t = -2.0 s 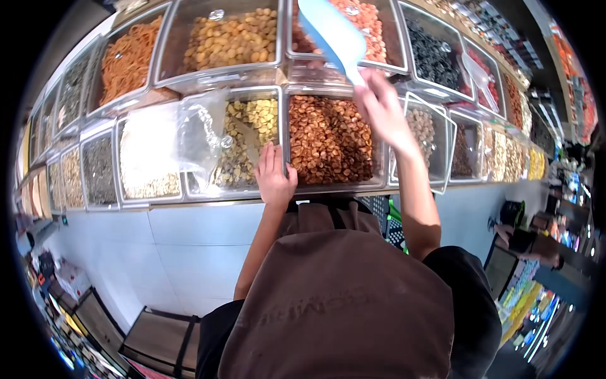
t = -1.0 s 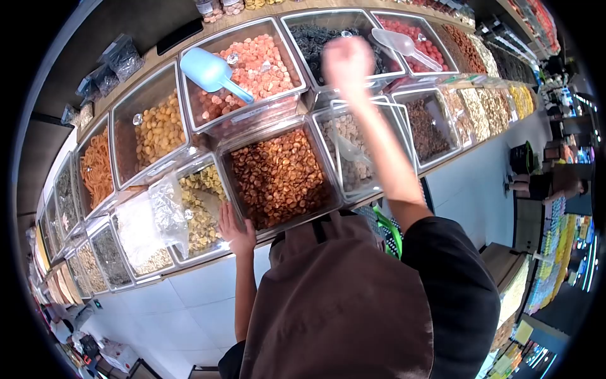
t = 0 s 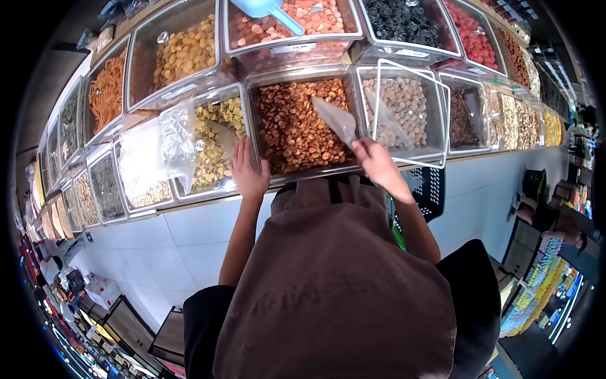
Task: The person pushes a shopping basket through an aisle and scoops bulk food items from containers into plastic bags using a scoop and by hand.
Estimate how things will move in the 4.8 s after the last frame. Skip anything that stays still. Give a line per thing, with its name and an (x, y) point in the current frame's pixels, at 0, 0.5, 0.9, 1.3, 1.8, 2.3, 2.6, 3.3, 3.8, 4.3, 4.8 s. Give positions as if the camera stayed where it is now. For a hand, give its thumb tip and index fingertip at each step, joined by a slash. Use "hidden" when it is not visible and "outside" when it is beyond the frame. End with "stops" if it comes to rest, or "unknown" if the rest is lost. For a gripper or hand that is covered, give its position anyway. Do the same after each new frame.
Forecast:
clear plastic scoop: (338, 120) (328, 112) (313, 130) (298, 130) (289, 146) (331, 118) (336, 111) (301, 128) (294, 154) (306, 139) (295, 160)
right hand: (355, 142)/(360, 149) (329, 128)/(338, 136) (319, 135)/(313, 149) (314, 142)/(309, 156) (303, 164)/(311, 164) (336, 143)/(346, 150) (338, 131)/(346, 137) (310, 148)/(319, 155) (310, 174)/(323, 175) (318, 160)/(329, 162) (311, 177)/(324, 180)

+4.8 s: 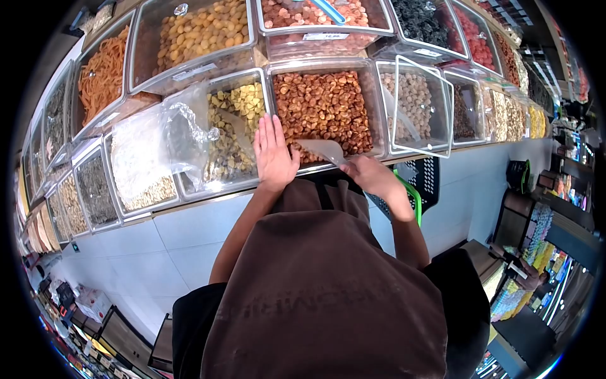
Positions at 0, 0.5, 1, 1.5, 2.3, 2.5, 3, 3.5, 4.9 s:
clear plastic scoop: (325, 150) (372, 111) (348, 108) (332, 120) (336, 117) (343, 118) (354, 123) (341, 124) (356, 134)
clear plastic bag: (166, 135) (166, 135) (166, 135) (166, 135) (183, 162) (199, 180) (202, 186) (126, 257) (242, 158)
right hand: (344, 166)/(353, 170) (377, 132)/(382, 143) (355, 118)/(354, 134) (336, 112)/(330, 128) (355, 134)/(356, 145) (365, 142)/(363, 151) (377, 147)/(373, 158) (365, 143)/(363, 153) (389, 152)/(386, 162)

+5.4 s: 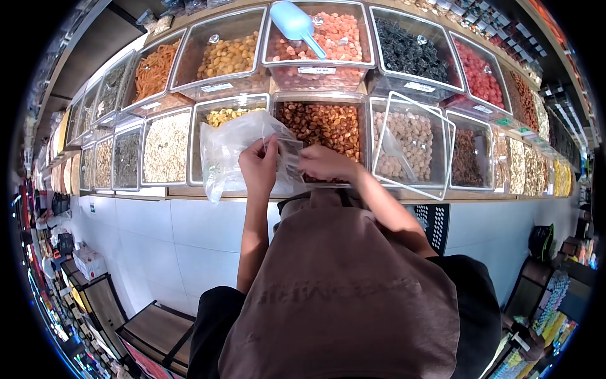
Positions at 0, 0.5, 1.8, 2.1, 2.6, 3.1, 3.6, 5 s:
clear plastic scoop: (282, 152) (299, 146) (327, 140) (300, 151) (281, 146) (317, 141) (316, 141) (335, 153)
clear plastic bag: (243, 153) (232, 157) (237, 151) (232, 153) (228, 160) (238, 153) stops
left hand: (274, 138)/(276, 142) (256, 150)/(259, 148) (256, 136)/(259, 134) (259, 135)/(263, 140) (257, 151)/(259, 151) (266, 140)/(267, 146) (262, 150)/(264, 149) (281, 152)/(280, 154)
right hand: (297, 168)/(301, 171) (337, 160)/(338, 166) (356, 161)/(354, 172) (335, 165)/(337, 175) (309, 165)/(317, 166) (321, 153)/(328, 161) (335, 160)/(334, 171) (353, 171)/(361, 174)

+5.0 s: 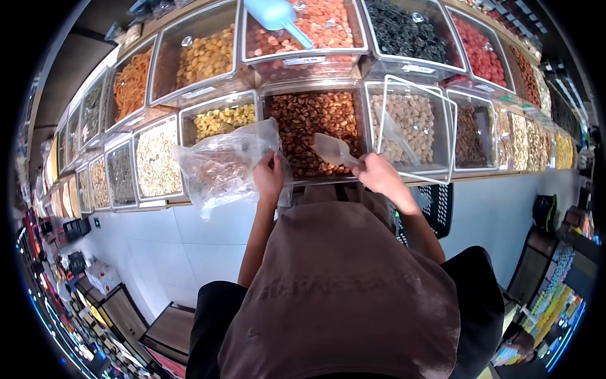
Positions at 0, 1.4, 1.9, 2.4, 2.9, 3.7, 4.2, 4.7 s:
clear plastic scoop: (333, 150) (265, 152) (305, 143) (314, 134) (309, 141) (255, 166) (301, 141) (331, 157)
left hand: (276, 153)/(275, 155) (251, 149)/(253, 143) (225, 156)/(233, 149) (235, 156)/(243, 149) (215, 155)/(222, 149) (215, 160)/(220, 151) (204, 160)/(209, 151) (175, 160)/(178, 148)
right hand: (353, 168)/(362, 169) (271, 184)/(278, 177) (338, 167)/(344, 164) (319, 146)/(327, 150) (337, 156)/(339, 166) (281, 181)/(286, 174) (347, 161)/(348, 166) (355, 174)/(359, 176)

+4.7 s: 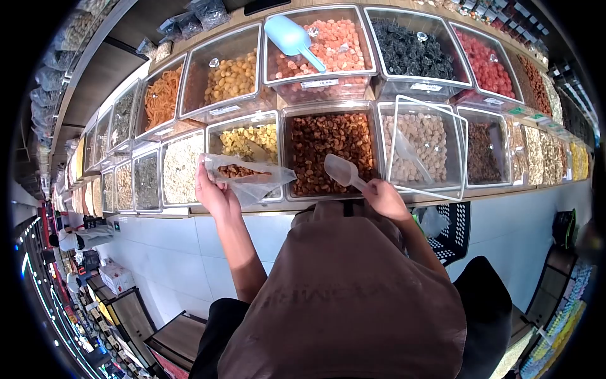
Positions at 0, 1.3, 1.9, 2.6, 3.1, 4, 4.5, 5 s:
clear plastic scoop: (344, 172) (349, 33) (345, 30) stops
clear plastic bag: (246, 177) (247, 163) (321, 164) (321, 158) (318, 153) (339, 140) (330, 148) (338, 148)
left hand: (201, 166)/(204, 156) (178, 166)/(184, 149) (254, 147)/(274, 126) (306, 149)/(302, 139) (313, 204)/(306, 188) (358, 173)/(345, 155) (353, 163)/(359, 168) (304, 164)/(305, 170)
right hand: (366, 189)/(370, 191) (364, 67)/(364, 54) (327, 188)/(322, 163) (335, 154)/(320, 158) (321, 198)/(315, 172) (352, 132)/(362, 134) (328, 144)/(341, 144) (361, 124)/(370, 126)

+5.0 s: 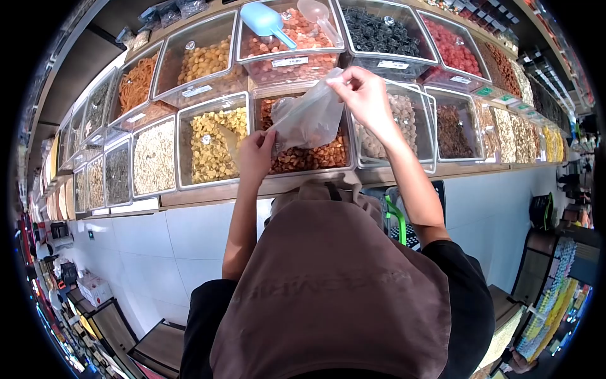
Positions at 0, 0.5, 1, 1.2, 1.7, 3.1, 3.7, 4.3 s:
clear plastic bag: (308, 117) (319, 113) (307, 86) (302, 76) (296, 74) (206, 148) stops
clear bin lid with white rim: (401, 126) (401, 126) (401, 126) (401, 126) (401, 126) (356, 131) (300, 132) (303, 132)
left hand: (274, 131)/(275, 140) (267, 104)/(262, 107) (249, 60)/(245, 68) (247, 49)/(242, 57) (223, 52)/(224, 58) (196, 168)/(185, 154) stops
right hand: (331, 82)/(339, 86) (361, 65)/(366, 66) (370, 55)/(373, 55) (349, 77)/(370, 40) (360, 59)/(359, 54) (355, 124)/(362, 123) (297, 122)/(304, 123) (300, 117)/(303, 121)

